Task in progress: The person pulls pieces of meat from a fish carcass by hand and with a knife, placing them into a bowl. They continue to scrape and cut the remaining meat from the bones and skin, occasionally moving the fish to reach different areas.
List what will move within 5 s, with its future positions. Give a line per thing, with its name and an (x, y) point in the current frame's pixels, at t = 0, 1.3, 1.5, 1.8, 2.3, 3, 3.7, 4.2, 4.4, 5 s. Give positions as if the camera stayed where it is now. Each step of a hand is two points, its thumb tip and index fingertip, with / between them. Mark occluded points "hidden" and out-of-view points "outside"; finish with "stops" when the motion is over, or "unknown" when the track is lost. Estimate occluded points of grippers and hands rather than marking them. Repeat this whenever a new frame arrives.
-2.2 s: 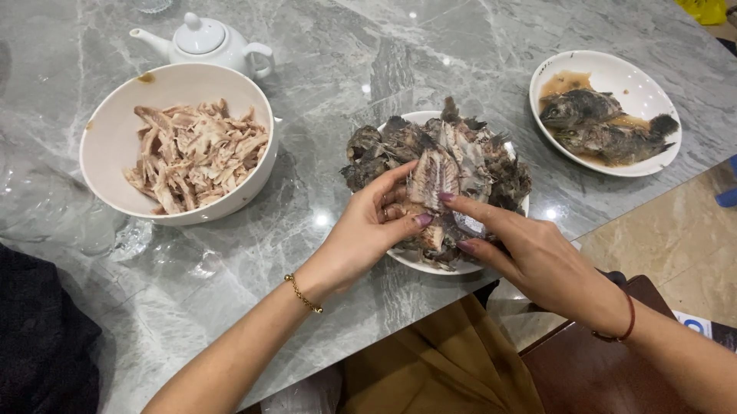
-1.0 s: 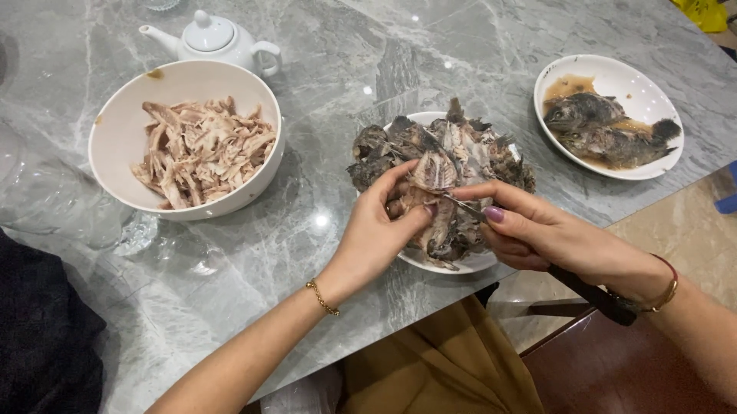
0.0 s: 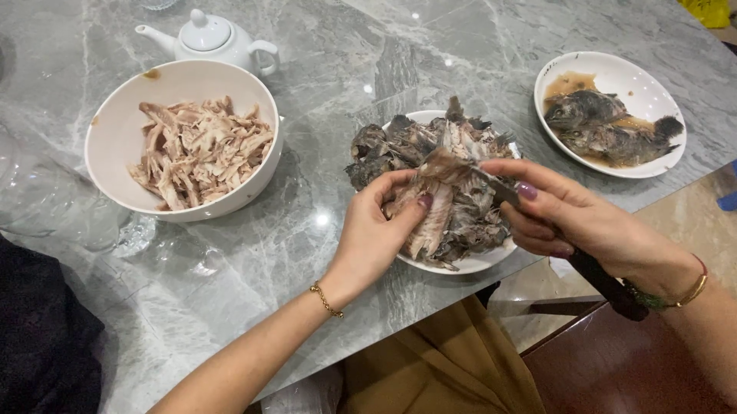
black-handled knife: (564, 244) (638, 218) (623, 230) (647, 232) (599, 230) (550, 194) (497, 243) (498, 247) (496, 248) (493, 250)
fish backbone with tail: (444, 170) (513, 132) (502, 145) (510, 157) (458, 183) (415, 157) (417, 179) stops
fish fillet with skin: (428, 216) (426, 205) (423, 194) (421, 191) (410, 232) stops
left hand: (425, 203)/(420, 176) (425, 201)/(422, 180) (432, 208)/(413, 161) (441, 209)/(417, 146) (444, 206)/(442, 156) (394, 168)/(399, 146) (400, 181)/(423, 178) (402, 190)/(427, 184) (403, 191)/(426, 183) (397, 192)/(417, 181)
right hand: (520, 193)/(476, 171) (628, 123)/(592, 164) (604, 149)/(586, 193) (622, 155)/(595, 195) (550, 171)/(487, 176) (479, 161)/(454, 107) (452, 229)/(441, 167) (450, 226)/(441, 171) (449, 223)/(442, 171) (450, 216)/(453, 165)

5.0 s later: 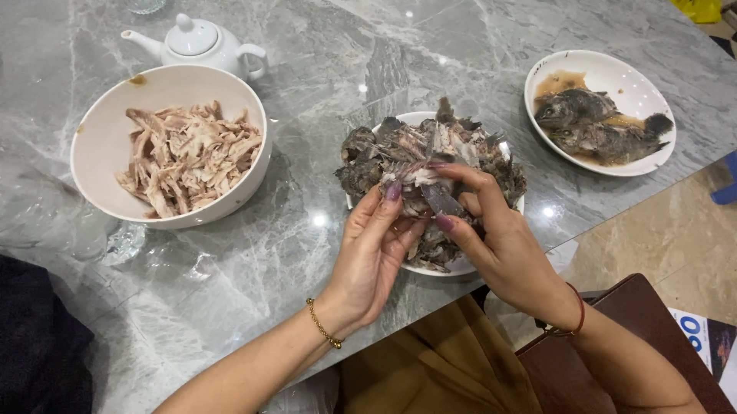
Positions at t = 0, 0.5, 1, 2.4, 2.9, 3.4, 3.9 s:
black-handled knife: (486, 253) (492, 258) (496, 258) (471, 169) (331, 139) (386, 144) (299, 118)
fish backbone with tail: (412, 184) (414, 184) (416, 182) (386, 159) (396, 168) (405, 177) (403, 177)
white chunk of fish meat: (424, 177) (428, 179) (431, 183) (371, 102) (188, 138) hidden hidden
left hand: (389, 195)/(409, 184) (388, 196)/(405, 179) (386, 194)/(404, 175) (380, 180)/(393, 167) (386, 179)/(401, 175) (396, 178)/(413, 161) (413, 176)/(423, 162)
right hand: (443, 219)/(445, 167) (448, 220)/(449, 169) (453, 221)/(456, 169) (409, 128)/(379, 86) (234, 167)/(194, 119) (296, 143)/(262, 79) (211, 179)/(173, 152)

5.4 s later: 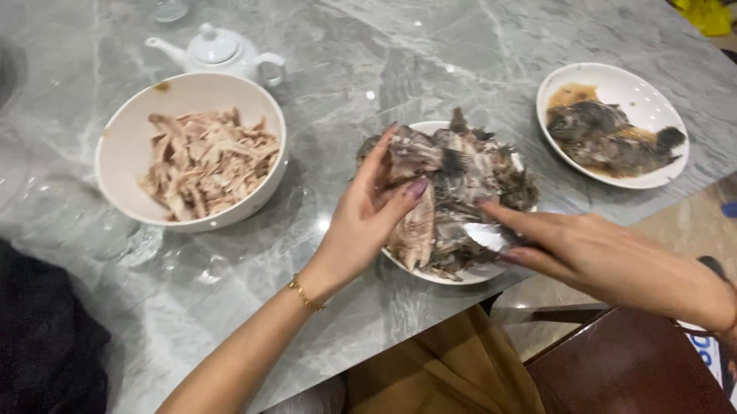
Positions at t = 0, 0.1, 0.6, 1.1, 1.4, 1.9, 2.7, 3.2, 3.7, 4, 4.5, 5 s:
black-handled knife: (590, 253) (594, 260) (609, 264) (621, 270) (608, 267) (616, 258) (598, 257) (576, 251) (601, 244) (600, 247) (594, 247) (646, 302)
fish fillet with skin: (415, 228) (415, 228) (415, 228) (415, 228) (415, 228) (415, 228) (415, 228) (429, 226) (481, 209) (487, 212) (479, 229) (438, 213)
left hand: (417, 192)/(395, 129) (424, 192)/(398, 126) (426, 189)/(406, 133) (430, 191)/(414, 148) (427, 189)/(417, 155) (427, 189)/(420, 163) (425, 187)/(419, 163) (426, 189)/(420, 167) (442, 202)/(422, 174) (445, 212)/(435, 198) (462, 230)/(465, 202) (426, 204)/(434, 189)
right hand: (511, 262)/(488, 205) (510, 266)/(483, 207) (522, 273)/(491, 219) (533, 284)/(502, 235) (515, 285)/(481, 228) (506, 277)/(484, 203) (500, 281)/(455, 223) (492, 265)/(433, 219) (537, 258)/(508, 204) (541, 259)/(519, 208) (540, 262)/(521, 209) (718, 262)/(621, 203)

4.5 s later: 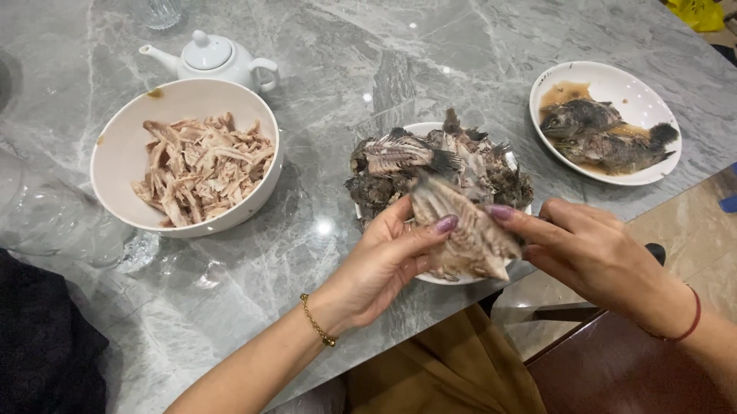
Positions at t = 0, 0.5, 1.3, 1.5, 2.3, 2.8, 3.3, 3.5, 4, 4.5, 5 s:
black-handled knife: (576, 241) (625, 295) hidden hidden (520, 287) (514, 285) (510, 283) (518, 287) (519, 285) (513, 283) (511, 282)
fish fillet with skin: (463, 228) (424, 212) (440, 213) (435, 214) (433, 215) (432, 217) stops
left hand: (444, 229)/(448, 201) (410, 205)/(418, 190) (431, 225)/(426, 195) (429, 226)/(422, 193) (426, 221)/(428, 199) (419, 223)/(425, 198) (417, 225)/(417, 195) (417, 221)/(415, 194) (417, 223)/(422, 201) (422, 224)/(426, 203) (423, 225)/(428, 202)
right hand: (525, 258)/(503, 207) (691, 252)/(598, 197) (671, 322)/(583, 234) (605, 302)/(545, 223) (474, 255)/(459, 199) (470, 249)/(456, 195) (464, 240)/(451, 189) (474, 237)/(451, 199) (469, 239)/(456, 190) (465, 251)/(456, 198) (467, 237)/(452, 193)

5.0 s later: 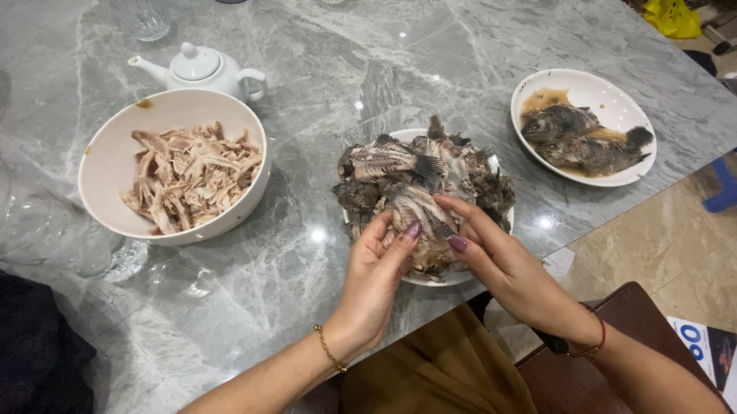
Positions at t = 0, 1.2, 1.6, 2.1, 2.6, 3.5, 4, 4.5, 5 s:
black-handled knife: (500, 285) (507, 282) (521, 282) (537, 266) (344, 196) (538, 284) (524, 285) (532, 286) (531, 296)
thin strip of fish meat: hidden (436, 193) (456, 173) (488, 158) (213, 146) hidden hidden hidden hidden
left hand: (413, 232)/(417, 209) (408, 228)/(413, 205) (402, 227)/(404, 201) (393, 224)/(393, 201) (426, 238)/(415, 205) (402, 218)/(398, 189) (423, 237)/(400, 194) (424, 237)/(402, 197) (432, 251)/(406, 205)
right hand: (456, 243)/(440, 199) (475, 225)/(446, 200) (494, 211)/(460, 192) (523, 192)/(483, 173) (248, 155)/(228, 121) (501, 227)/(457, 214) (487, 231)/(447, 223) (493, 237)/(452, 219) (491, 240)/(450, 239)

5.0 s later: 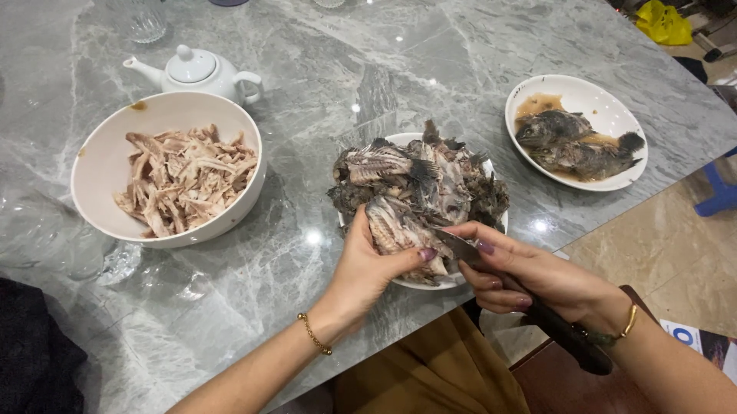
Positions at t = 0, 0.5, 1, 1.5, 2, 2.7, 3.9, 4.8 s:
black-handled knife: (524, 297) (521, 290) (513, 303) (505, 302) (506, 303) (524, 305) (362, 188) (534, 312)
right hand: (485, 241)/(445, 240) (500, 237)/(456, 216) (469, 273)/(450, 224) (475, 261)/(448, 227) (478, 260)/(449, 228) (504, 241)/(486, 259) (268, 139)/(244, 102) (487, 280)/(454, 234)

